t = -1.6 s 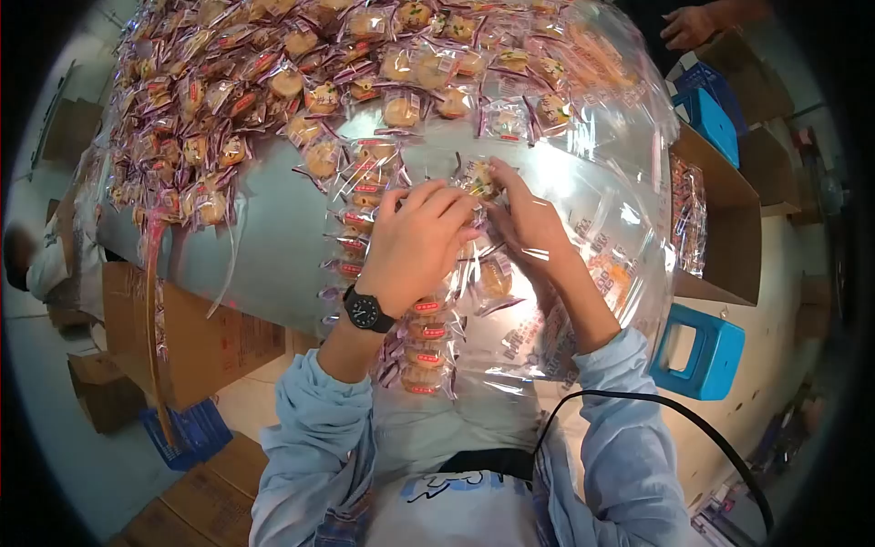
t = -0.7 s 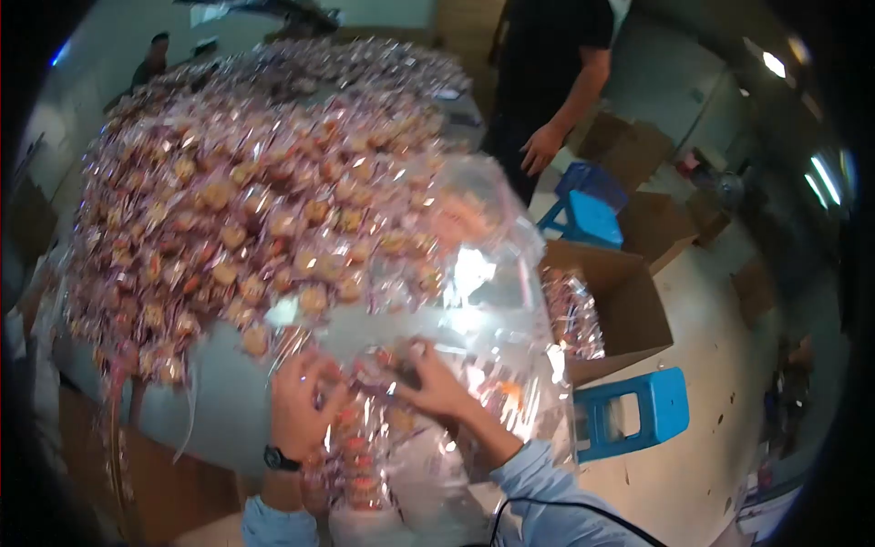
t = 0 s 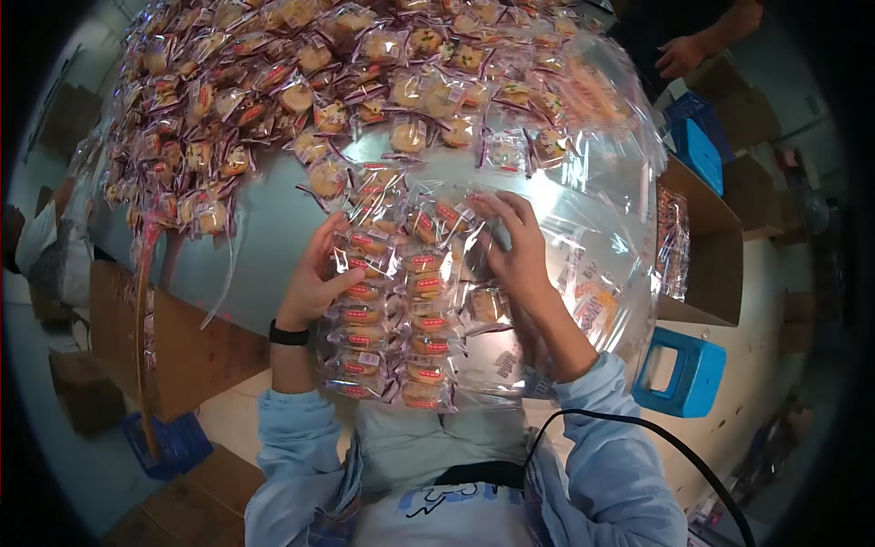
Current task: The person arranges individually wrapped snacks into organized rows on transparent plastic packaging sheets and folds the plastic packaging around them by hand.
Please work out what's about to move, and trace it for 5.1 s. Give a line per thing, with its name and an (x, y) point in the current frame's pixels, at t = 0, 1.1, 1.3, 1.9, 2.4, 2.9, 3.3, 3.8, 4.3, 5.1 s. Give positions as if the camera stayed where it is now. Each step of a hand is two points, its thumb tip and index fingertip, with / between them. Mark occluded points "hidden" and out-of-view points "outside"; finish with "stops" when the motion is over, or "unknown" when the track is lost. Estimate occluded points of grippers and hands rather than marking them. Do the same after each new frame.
clear plastic bag with rows of snacks: (410, 298) (414, 302) (429, 313) (448, 309) (453, 310) (441, 306) stops
wrapped cake with red label: (468, 209) (465, 203) (485, 218) (521, 214) (521, 214) (521, 214) (521, 214) (521, 214) (521, 214) (510, 221)
left hand: (361, 273)/(341, 213) (379, 245)/(359, 197) (407, 257)/(389, 202) (539, 352)/(540, 318) (528, 320)/(536, 297) (517, 311)/(526, 283) (509, 308)/(521, 282) (509, 303)/(524, 277) (505, 306)/(522, 279) (503, 304)/(517, 280)
right hand: (486, 235)/(488, 199) (467, 247)/(480, 201) (487, 264)/(507, 214) (520, 277)/(536, 251) (485, 264)/(508, 225) (490, 255)/(505, 218) (501, 256)/(501, 223) (489, 241)/(495, 219) (487, 237)/(491, 216) (509, 235)/(530, 221)

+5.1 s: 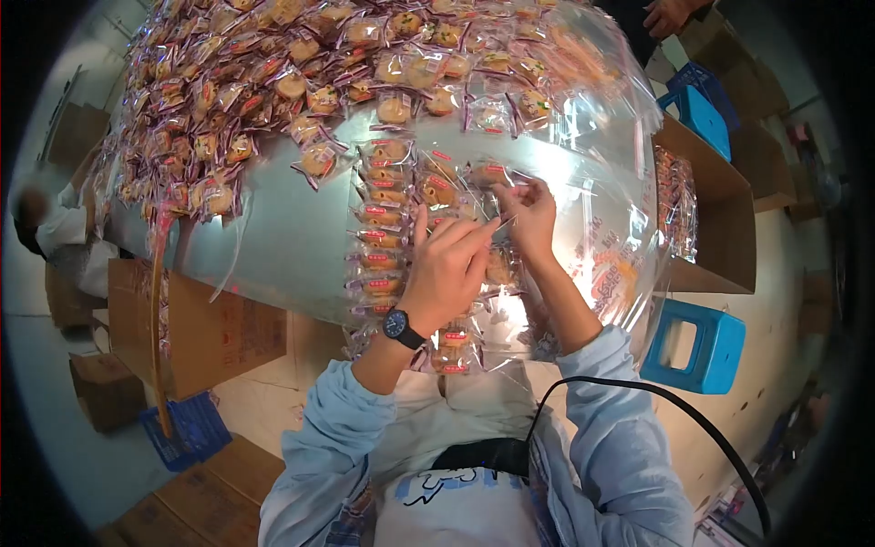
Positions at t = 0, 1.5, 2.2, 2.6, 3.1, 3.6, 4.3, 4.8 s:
clear plastic bag with rows of snacks: (424, 257) (420, 253) (422, 252) (422, 254) (416, 254) (418, 250) (413, 249) (408, 242)
wrapped cake with red label: (495, 178) (478, 172) (474, 171) (464, 172) (456, 165) hidden hidden (412, 156)
left hand: (483, 250)/(496, 225) (479, 234)/(488, 205) (470, 231)/(464, 193) (380, 188)/(373, 168) (383, 192)/(374, 170) (492, 173)/(486, 153) (484, 172)/(491, 159) (498, 176)/(495, 160)
right hand: (495, 191)/(518, 179) (462, 194)/(467, 151) (470, 195)/(449, 150) (468, 183)/(461, 154) (443, 182)/(449, 151) (451, 174)/(451, 143) (437, 174)/(431, 153) (428, 175)/(426, 154)

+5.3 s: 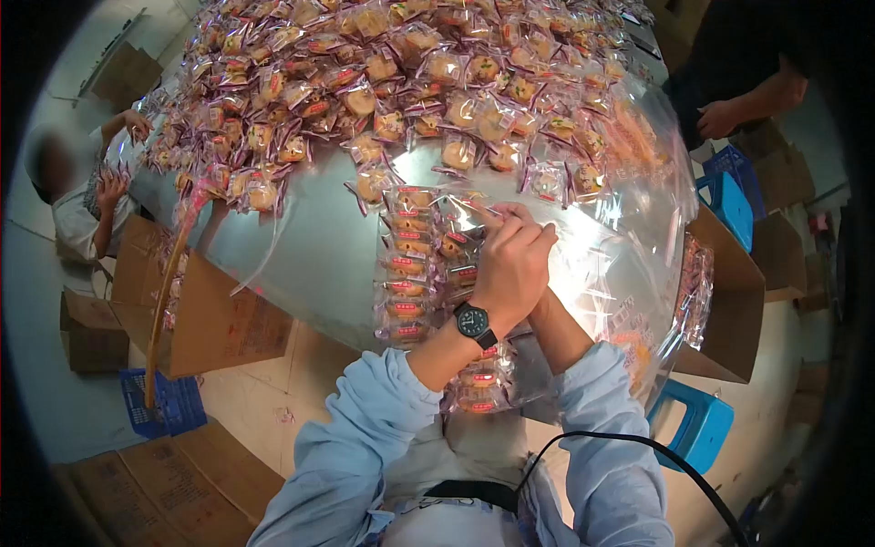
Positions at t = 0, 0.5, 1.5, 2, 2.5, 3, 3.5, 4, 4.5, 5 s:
clear plastic bag with rows of snacks: (451, 294) (451, 295) (442, 296) (439, 299) (434, 299) (444, 302) (444, 299) (445, 300) (442, 298) (433, 293)
left hand: (547, 245)/(551, 230) (541, 255)/(551, 237) (534, 258)/(545, 230) (530, 252)/(538, 230) (522, 242)/(527, 224) (461, 237)/(466, 195) (461, 252)/(472, 199) (380, 204)/(390, 181) (383, 213)/(392, 190) (359, 218)/(371, 195)
right hand: (484, 235)/(485, 212) (495, 253)/(499, 229) (479, 255)/(478, 219) (474, 240)/(468, 206) (486, 248)/(476, 213) (495, 242)/(496, 225) (494, 228)/(498, 221) (489, 274)/(495, 243) (495, 266)/(479, 250) (503, 270)/(495, 242)

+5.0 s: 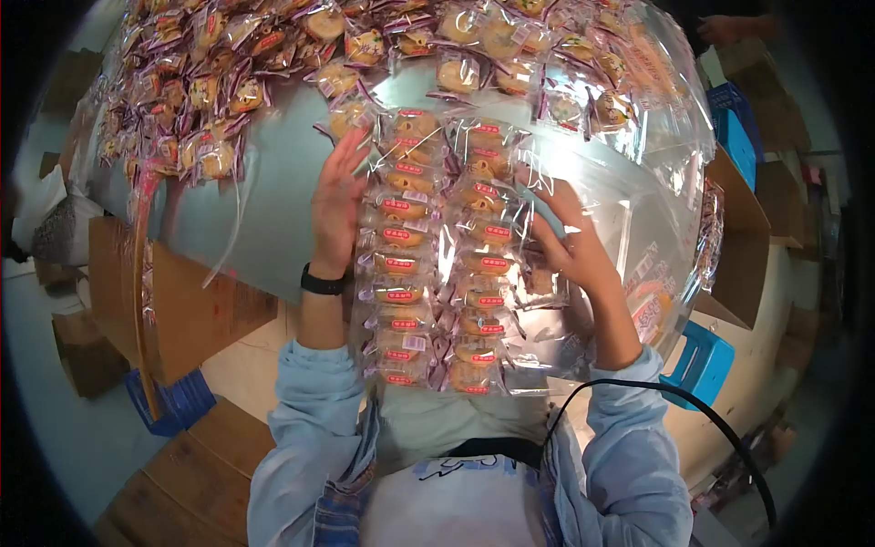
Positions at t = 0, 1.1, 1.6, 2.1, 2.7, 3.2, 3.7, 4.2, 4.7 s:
clear plastic bag with rows of snacks: (448, 257) (461, 221) (456, 191) (455, 195) (448, 210) (438, 211) (440, 222) (439, 239) (443, 248)
wrapped cake with red label: (484, 137) (503, 128) hidden hidden hidden hidden hidden hidden (511, 123)
round cake in purple-edged wrapper: (540, 278) (564, 302) (573, 294) (545, 324) (545, 342) (528, 368) (516, 366) (509, 361) (519, 365)
left hand: (339, 172)/(351, 136) (422, 378)/(375, 313) (415, 352)/(363, 310) (401, 353)/(376, 329) (563, 394)/(550, 345) (502, 395)/(490, 369) (539, 403)/(553, 395) (534, 399)/(553, 390) (419, 374)/(413, 374)
right hand: (532, 220)/(522, 187) (576, 342)/(583, 297) (582, 322)/(591, 283) (563, 350)/(556, 315) (553, 366)/(537, 334) (557, 390)/(545, 350) (548, 384)/(542, 360) (543, 376)/(537, 355) (562, 344)/(557, 322)

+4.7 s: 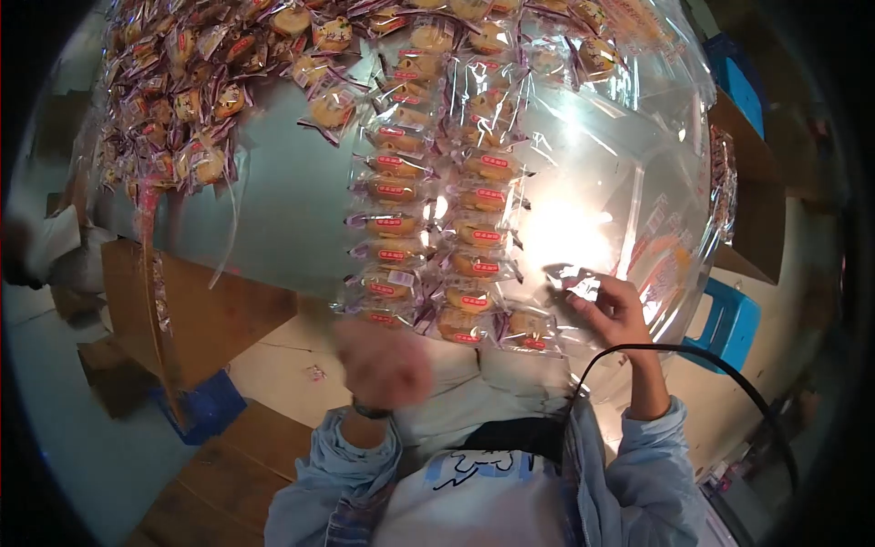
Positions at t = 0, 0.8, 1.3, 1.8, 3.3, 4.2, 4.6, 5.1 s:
clear plastic bag with rows of snacks: (448, 226) (448, 226) (448, 226) (448, 226) (415, 186) stops
wrapped cake with red label: (489, 79) (489, 79) (489, 79) (489, 79) (463, 60) (475, 60) stops
round cake in purple-edged wrapper: (528, 332) (528, 332) (528, 332) (528, 332) (360, 331) (347, 320) stops
round cake in purple-edged wrapper: hidden hidden hidden hidden (563, 74) (577, 85) (590, 89) (593, 291)
left hand: (417, 350)/(408, 349) (265, 171)/(252, 155) (325, 140)/(295, 106) (321, 138)/(304, 114) (266, 217)/(250, 212) (246, 195)/(256, 219) (249, 194)/(258, 216) (248, 191)/(258, 211)
right hand: (573, 307)/(566, 283) (605, 256)/(598, 247) (641, 74)/(643, 43) (502, 51)/outside (563, 97)/(585, 65) (570, 105)/(592, 66) (577, 102)/(598, 67) (563, 320)/(571, 225)

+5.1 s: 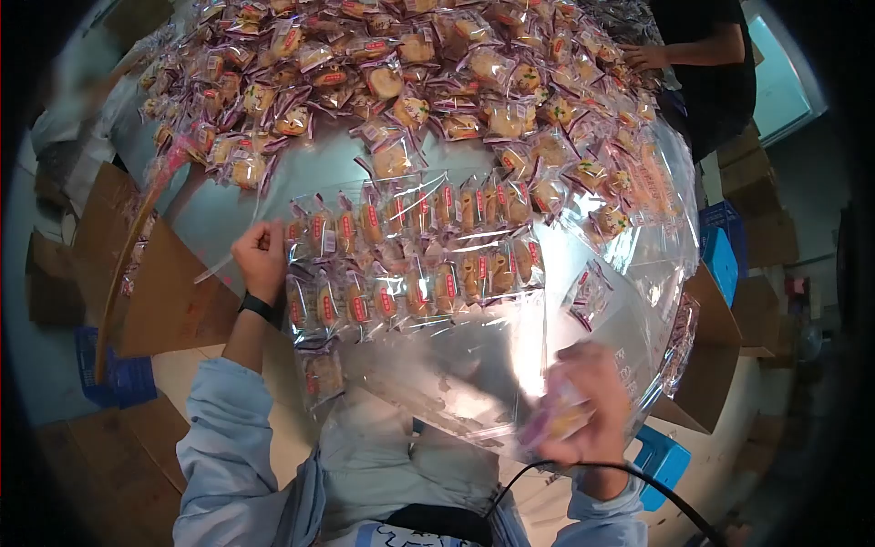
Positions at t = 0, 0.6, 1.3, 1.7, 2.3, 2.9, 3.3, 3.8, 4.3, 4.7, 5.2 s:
clear plastic bag with rows of snacks: (413, 284) (413, 291) (413, 300) (410, 305) (408, 290) (406, 288) (405, 288) (412, 288) (414, 292) stops
round cake in purple-edged wrapper: (323, 375) (322, 374) (320, 379) (317, 361) (316, 351) (324, 374) (324, 374) (329, 374) (327, 374) (328, 383) (326, 384)
round cake in purple-edged wrapper: (558, 414) (421, 427) (448, 433) (439, 415) (419, 381) (417, 353) (431, 341) (428, 328) (433, 336) (439, 356) (454, 366)
left hand: (278, 217)/(276, 239) (279, 220)/(276, 239) (264, 273)/(263, 275) (374, 403)/(379, 390) (381, 420)/(378, 402) (273, 258)/(277, 266) (277, 254)/(279, 263) stops
right hand: (526, 432)/(558, 364) (426, 441)/(418, 381) (440, 450)/(465, 379) (439, 433)/(446, 373) (410, 397)/(423, 315) (405, 381)/(435, 288) (401, 368)/(442, 283) (393, 341)/(439, 272) (392, 356)/(436, 282) (402, 380)/(438, 312) (442, 379)/(466, 336)

